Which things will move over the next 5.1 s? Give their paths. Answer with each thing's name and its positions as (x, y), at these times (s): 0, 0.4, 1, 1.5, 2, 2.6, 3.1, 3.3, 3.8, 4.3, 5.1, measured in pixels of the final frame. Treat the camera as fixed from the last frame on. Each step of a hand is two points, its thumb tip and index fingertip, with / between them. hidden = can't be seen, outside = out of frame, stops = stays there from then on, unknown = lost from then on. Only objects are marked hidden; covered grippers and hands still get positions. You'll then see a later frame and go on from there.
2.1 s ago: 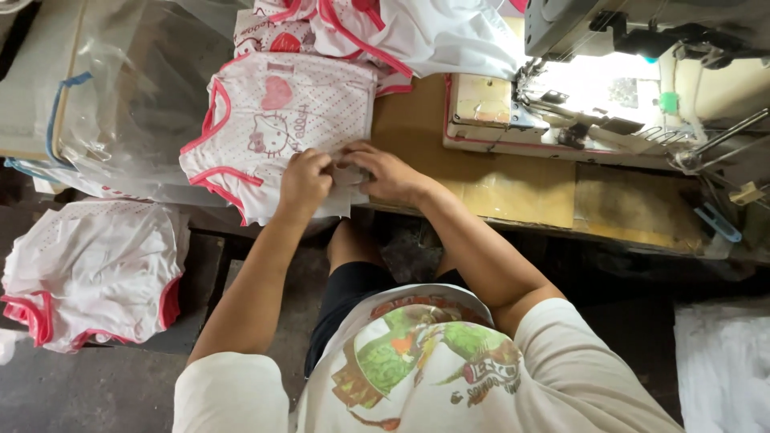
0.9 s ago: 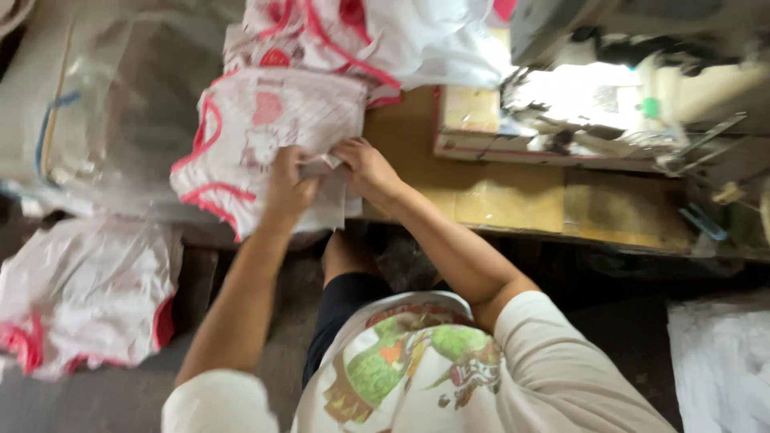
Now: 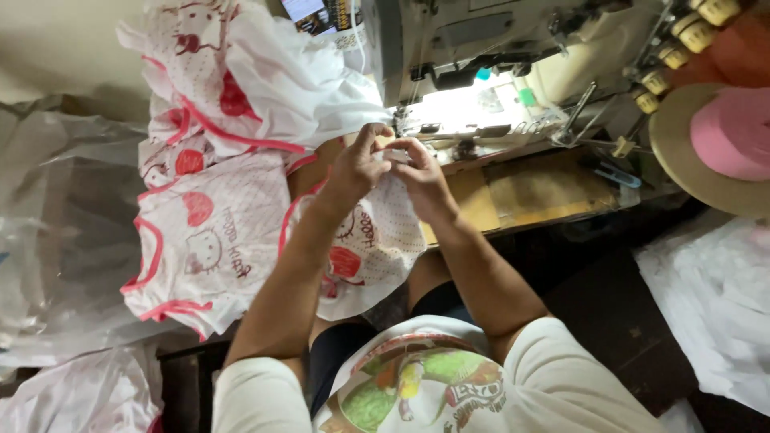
white Hello Kitty shirt with pink trim: (367, 241) (373, 229) (353, 219) (363, 194) (371, 183) (361, 178) (368, 164) (366, 153) (343, 121) (336, 121) (336, 121)
white Hello Kitty shirt with pink trim: (211, 241) (211, 241) (211, 241) (211, 241) (211, 241) (211, 241) (211, 241) (211, 241) (211, 241) (211, 241) (259, 230)
left hand: (378, 162)/(383, 135) (381, 157)/(398, 148) (412, 174)/(405, 141) (401, 168)/(396, 144) (376, 121)/(364, 97) (374, 240)/(387, 215) (364, 185)/(374, 166) (358, 150)/(365, 137) (400, 163)/(405, 148) (282, 228)/(280, 230) (199, 272)/(204, 271)
right hand: (386, 168)/(385, 151) (418, 172)/(411, 170) (414, 178)/(407, 188) (413, 168)/(410, 179) (412, 172)/(411, 185) (415, 164)/(413, 175) (415, 165)/(414, 175) (414, 165)/(413, 175) (413, 163)/(411, 177) (392, 194)/(389, 199) (377, 206)/(371, 200)

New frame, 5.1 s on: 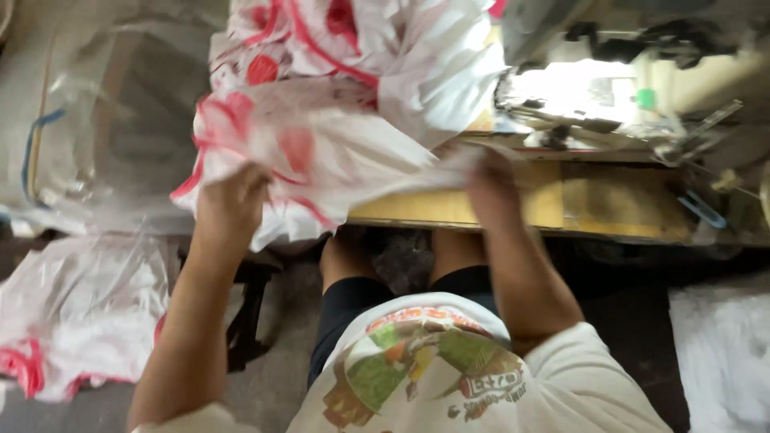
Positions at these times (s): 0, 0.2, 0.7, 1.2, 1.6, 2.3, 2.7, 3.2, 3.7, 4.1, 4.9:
white Hello Kitty shirt with pink trim: (325, 162) (448, 264) (526, 202) (430, 201) (447, 186) (458, 188) (455, 194) (446, 190) (453, 171) (437, 158) (434, 152)
left hand: (263, 187)/(267, 188) (372, 273)/(387, 255) (499, 234)/(518, 217) (430, 118)/(443, 98) (488, 117)/(492, 106) (505, 111)/(511, 111) (504, 112)/(512, 112) (498, 152)/(507, 115) (477, 155)/(481, 134) (407, 127)/(425, 118) (418, 236)/(422, 215)
right hand: (467, 171)/(463, 164) (629, 247)/(618, 255) (603, 140)/(586, 147) (522, 146)/(522, 135) (504, 151)/(510, 143) (513, 145)/(518, 139) (504, 148)/(494, 158) (503, 157)/(493, 166) (506, 140)/(498, 151) (499, 149)/(492, 161) (498, 165)/(505, 155)

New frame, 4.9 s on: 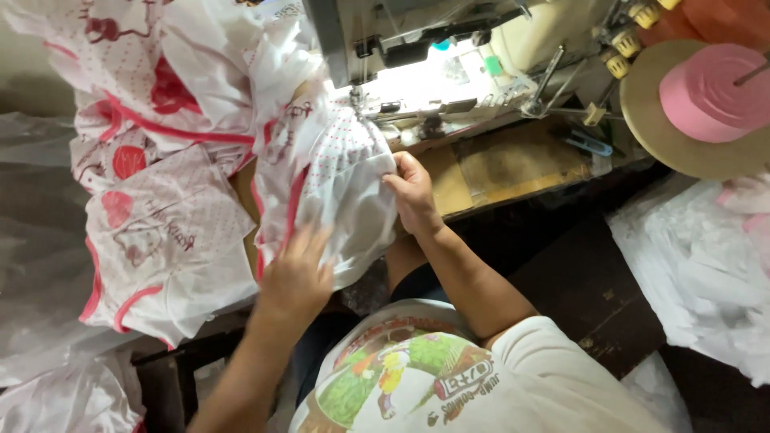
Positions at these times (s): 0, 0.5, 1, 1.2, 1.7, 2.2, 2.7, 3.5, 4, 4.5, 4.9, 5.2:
white Hello Kitty shirt with pink trim: (325, 180) (343, 202) (348, 196) (339, 185) (345, 188) (338, 174) (340, 167) (343, 172) (344, 171) (344, 166) (349, 167) (342, 160)
left hand: (333, 269)/(332, 247) (321, 250)/(336, 219) (320, 245)/(340, 222) (312, 224)/(332, 198) (324, 229)/(325, 173) (326, 229)/(331, 177) (310, 172)/(319, 159) (335, 89)/(321, 63) (335, 90)/(324, 65) (321, 94)/(327, 69) (320, 80)/(317, 54) (335, 129)/(332, 125)
right hand: (380, 176)/(381, 165) (394, 192)/(402, 169) (399, 179)/(391, 188) (389, 164)/(386, 177) (399, 179)/(398, 165) (387, 172)/(387, 181) (382, 173)/(383, 182) (381, 181)/(391, 198) (381, 182)/(393, 200) (379, 183)/(394, 200) (386, 177)/(385, 186) (385, 181)/(384, 190)

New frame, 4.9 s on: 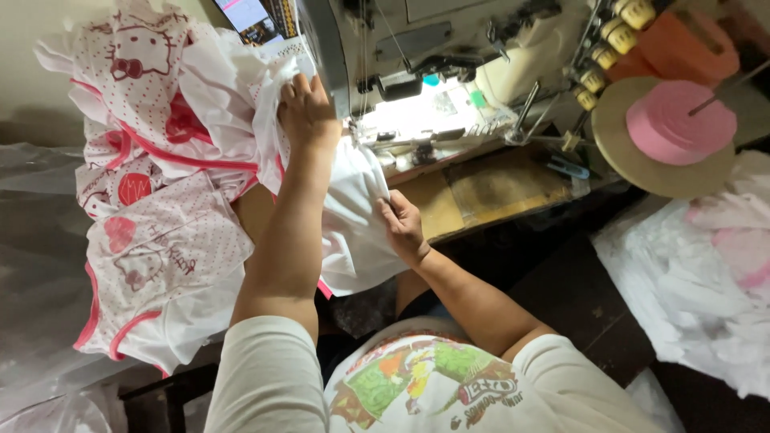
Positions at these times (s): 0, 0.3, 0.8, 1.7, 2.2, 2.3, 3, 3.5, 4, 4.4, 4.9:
white Hello Kitty shirt with pink trim: (346, 192) (341, 186) (331, 173) (299, 149) (261, 127) (262, 139) stops
white Hello Kitty shirt with pink trim: (162, 267) (162, 267) (162, 267) (162, 267) (162, 267) (162, 267) (187, 253) (348, 311) (341, 236) (349, 241) (343, 242)
left hand: (320, 115)/(316, 92) (334, 158)/(331, 155) (318, 141)/(321, 119) (307, 172)/(307, 154) (221, 145)/(221, 126) (225, 182)/(233, 156) (162, 286)/(147, 274) (263, 314)/(268, 317) (354, 164)/(352, 143) (348, 162)/(365, 157) (377, 182)/(367, 155)
right hand: (382, 201)/(380, 210) (380, 205)/(379, 213) (378, 191)/(378, 200) (387, 192)/(383, 202) (363, 218)/(364, 222) (357, 222)/(359, 226) (258, 223)/(245, 213) (455, 204)/(447, 200) (372, 180)/(378, 168) (385, 181)/(375, 183) (384, 194)/(377, 203)

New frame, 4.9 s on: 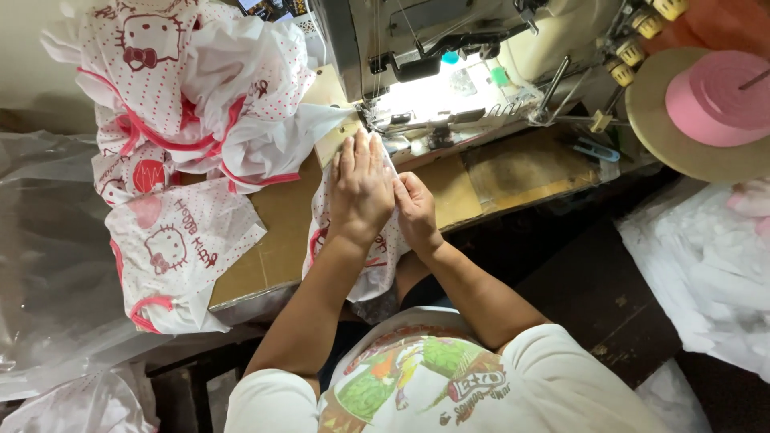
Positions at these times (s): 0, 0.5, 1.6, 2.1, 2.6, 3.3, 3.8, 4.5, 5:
white Hello Kitty shirt with pink trim: (353, 229) (380, 220) (362, 212) (356, 207) (347, 178) (349, 176) (355, 181) (355, 178) (349, 184)
left hand: (386, 167)/(375, 138) (377, 162)/(361, 136) (341, 239)/(322, 191) (333, 230)/(343, 208) (307, 172)/(313, 142) (339, 222)/(354, 213) (338, 137)/(349, 128) (344, 105)/(336, 88) (343, 100)/(339, 86)
right hand: (394, 179)/(386, 189) (400, 161)/(392, 168) (413, 187)/(419, 180) (398, 192)/(396, 199) (390, 164)/(386, 173) (390, 161)/(389, 173) (385, 166)/(389, 176) (385, 175)/(385, 186) (389, 177)/(387, 190)

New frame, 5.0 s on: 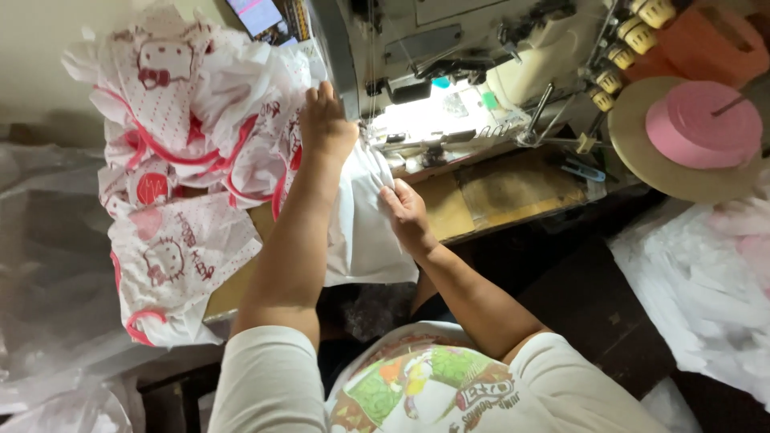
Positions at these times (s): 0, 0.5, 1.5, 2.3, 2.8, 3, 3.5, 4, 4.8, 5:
white Hello Kitty shirt with pink trim: (346, 192) (344, 184) (323, 161) (288, 154) stops
white Hello Kitty shirt with pink trim: (178, 265) (178, 265) (178, 265) (178, 265) (167, 265) (211, 276) (328, 272) (350, 235) (356, 229) (354, 229)
left hand: (342, 114)/(339, 101) (346, 216)/(341, 202) (374, 183)/(376, 172) (197, 261)/(193, 247) (218, 281)/(212, 272) (184, 321)/(187, 310) (249, 240)/(251, 235) (360, 160)/(353, 144) (363, 160)/(363, 145) (359, 167)/(370, 159)
right hand: (385, 186)/(383, 198) (387, 185)/(390, 196) (387, 175)/(387, 184) (294, 233)/(295, 234) (243, 251)/(238, 244) (287, 241)/(270, 235) (404, 187)/(405, 198) (382, 181)/(392, 161) (385, 179)/(390, 156) (391, 179)/(386, 175)

